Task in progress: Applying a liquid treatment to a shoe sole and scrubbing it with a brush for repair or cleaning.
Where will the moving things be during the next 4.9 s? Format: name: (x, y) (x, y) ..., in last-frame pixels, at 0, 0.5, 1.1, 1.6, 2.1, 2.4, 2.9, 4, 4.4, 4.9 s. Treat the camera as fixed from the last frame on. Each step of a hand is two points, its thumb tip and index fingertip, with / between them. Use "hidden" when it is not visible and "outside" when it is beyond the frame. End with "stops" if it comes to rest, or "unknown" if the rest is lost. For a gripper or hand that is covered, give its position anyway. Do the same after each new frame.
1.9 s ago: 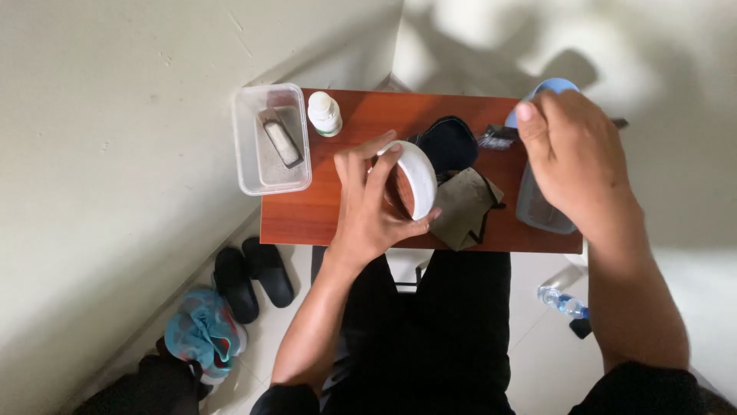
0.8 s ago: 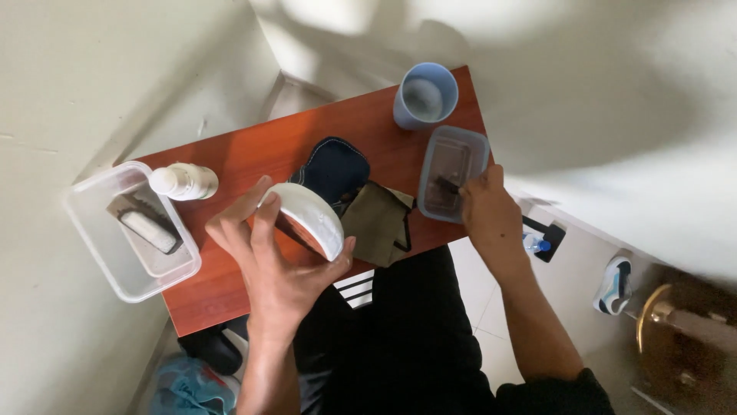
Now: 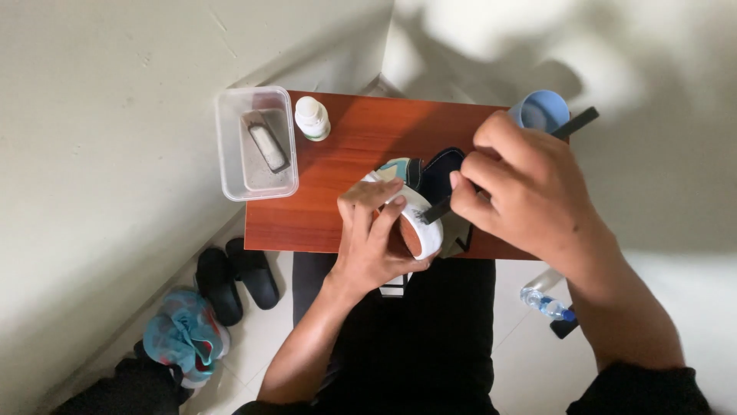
sneaker with white and brown sole: (419, 210) (425, 213) (428, 196) (427, 179) (423, 167) (424, 176) (422, 179) (406, 150) stops
long black-handled brush: (509, 165) (510, 151) (534, 142) (520, 155) (521, 133) (514, 118) (499, 103) (498, 119) (493, 128) (512, 117)
left hand: (439, 242)/(402, 199) (448, 247)/(412, 202) (452, 240)/(414, 181) (450, 223)/(407, 160) (444, 204)/(400, 135) (445, 212)/(403, 140) (446, 216)/(399, 148) (436, 194)/(383, 120) (436, 193)/(381, 109) (436, 191)/(382, 106)
right hand: (464, 167)/(489, 180) (468, 150)/(492, 168) (490, 144)/(511, 166) (472, 158)/(494, 180) (466, 135)/(497, 155) (462, 112)/(484, 145) (451, 98)/(472, 120) (438, 116)/(468, 141) (427, 135)/(457, 156) (461, 114)/(486, 140)

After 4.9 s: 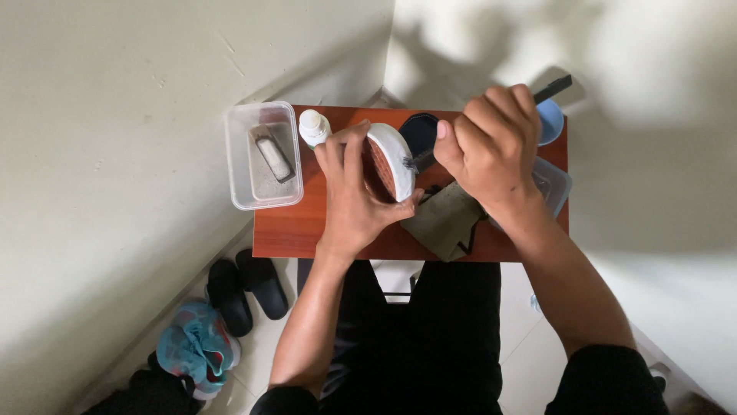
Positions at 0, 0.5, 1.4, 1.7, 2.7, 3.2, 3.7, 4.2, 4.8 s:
sneaker with white and brown sole: (396, 153) (400, 153) (404, 153) (404, 155) (401, 162) (398, 166) (405, 173) (403, 173) (403, 165)
long black-handled brush: (489, 123) (479, 150) (486, 163) (488, 159) (497, 139) (482, 140) (489, 103) (466, 102) (471, 92)
left hand: (426, 196)/(371, 118) (424, 197)/(370, 118) (433, 205)/(372, 122) (428, 200)/(372, 122) (427, 203)/(371, 131) (426, 207)/(371, 138) (431, 214)/(379, 147) (430, 210)/(374, 140) (431, 202)/(379, 132)
right hand: (442, 122)/(468, 146) (424, 161)/(446, 176) (440, 162)/(452, 184) (445, 157)/(458, 183) (451, 128)/(473, 164) (419, 134)/(454, 170) (436, 97)/(465, 133) (415, 105)/(440, 136) (426, 92)/(456, 129)

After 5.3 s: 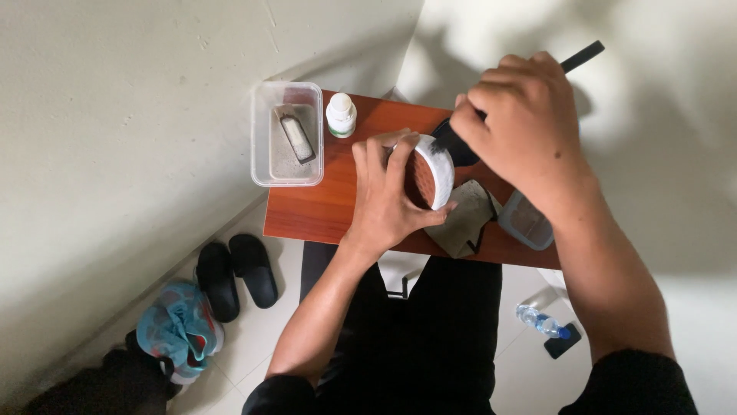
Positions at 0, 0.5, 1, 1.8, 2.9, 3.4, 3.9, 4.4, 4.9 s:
sneaker with white and brown sole: (436, 165) (434, 171) (430, 168) (423, 220) (421, 193) (407, 167) (402, 157) stops
long black-handled brush: (518, 97) (504, 123) (515, 115) (475, 158) (497, 146) (506, 120) (477, 160) (484, 163) (490, 163)
left hand: (457, 205)/(418, 135) (458, 209)/(414, 142) (455, 208)/(408, 140) (444, 268)/(404, 242) (449, 226)/(405, 171) (435, 208)/(385, 143) (433, 195)/(376, 127) (434, 204)/(379, 127) (429, 202)/(378, 129)
right hand: (471, 90)/(491, 130) (457, 118)/(480, 153) (464, 110)/(485, 147) (429, 164)/(458, 191) (439, 151)/(473, 186) (455, 118)/(481, 152) (424, 162)/(442, 187) (444, 156)/(462, 191) (457, 151)/(473, 187)

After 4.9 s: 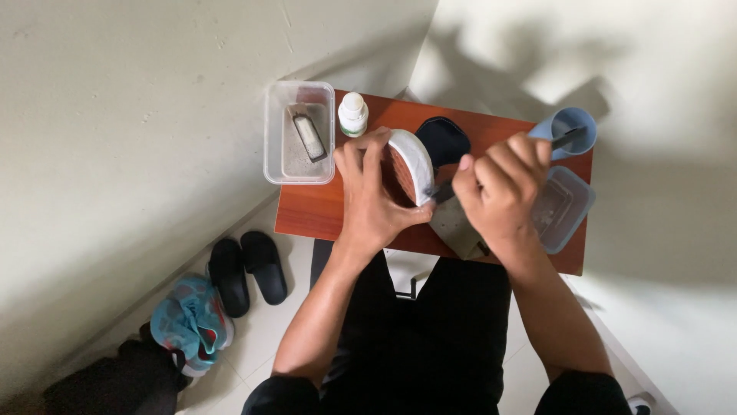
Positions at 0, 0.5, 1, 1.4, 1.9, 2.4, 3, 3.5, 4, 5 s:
sneaker with white and brown sole: (418, 158) (419, 157) (417, 157) (415, 159) (417, 158) (422, 163) (425, 169) (423, 174) (422, 176) (414, 166)
long black-handled brush: (504, 165) (488, 173) (506, 169) (503, 173) (491, 181) (502, 175) (518, 161) (514, 159) (517, 141) (492, 168)
left hand: (441, 203)/(391, 129) (443, 213)/(394, 126) (440, 208)/(392, 124) (438, 210)/(390, 127) (443, 210)/(391, 128) (442, 212)/(397, 134) (447, 214)/(401, 141) (444, 217)/(401, 148) (445, 219)/(400, 149) (443, 217)/(391, 137)
right hand: (470, 153)/(486, 188) (445, 170)/(459, 202) (476, 156)/(485, 192) (474, 163)/(482, 197) (451, 179)/(465, 206) (463, 164)/(476, 201) (470, 149)/(487, 187) (462, 150)/(482, 186) (474, 127)/(490, 162) (446, 165)/(464, 199)

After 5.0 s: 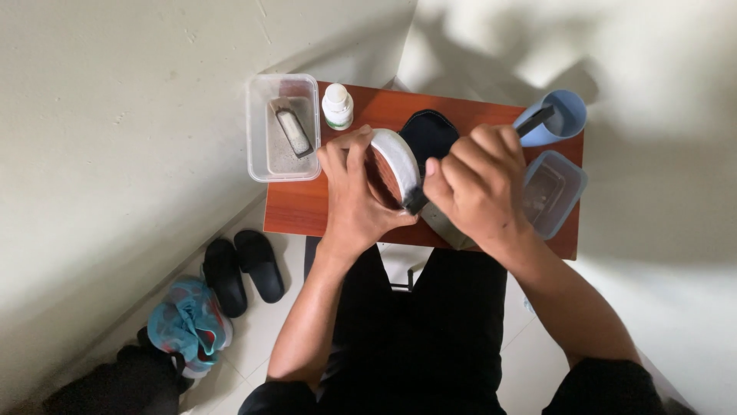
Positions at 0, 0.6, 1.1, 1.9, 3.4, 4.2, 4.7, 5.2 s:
long black-handled brush: (480, 157) (492, 146) (475, 164) (477, 162) (485, 168) (500, 160) (482, 177) (491, 169)
left hand: (433, 209)/(375, 129) (434, 202)/(378, 124) (436, 206)/(378, 122) (435, 206)/(370, 118) (420, 211)/(380, 124) (433, 204)/(382, 118) (438, 205)/(387, 118) (433, 207)/(381, 124)
right hand: (433, 156)/(453, 189) (457, 139)/(471, 171) (431, 163)/(449, 189) (433, 159)/(451, 187) (440, 164)/(456, 191) (468, 147)/(481, 181) (440, 172)/(455, 201) (459, 160)/(470, 195)

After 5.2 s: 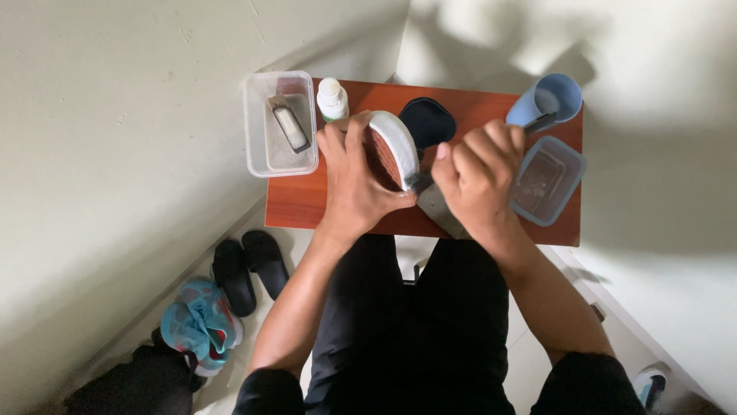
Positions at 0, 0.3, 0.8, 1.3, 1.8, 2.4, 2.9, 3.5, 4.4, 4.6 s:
long black-handled brush: (481, 150) (460, 161) (473, 143) (465, 153) (471, 150) (472, 148) (493, 131) (472, 144) (482, 134) (468, 147)
left hand: (427, 192)/(370, 109) (423, 189)/(364, 111) (413, 190)/(352, 112) (416, 194)/(356, 107) (412, 190)/(351, 107) (419, 192)/(358, 108) stops
right hand: (448, 141)/(462, 177) (418, 160)/(440, 189) (439, 139)/(452, 169) (428, 149)/(442, 180) (434, 148)/(445, 174) (431, 145)/(444, 177) (455, 115)/(470, 153) (429, 145)/(445, 172) (447, 126)/(463, 161) (426, 147)/(443, 175)

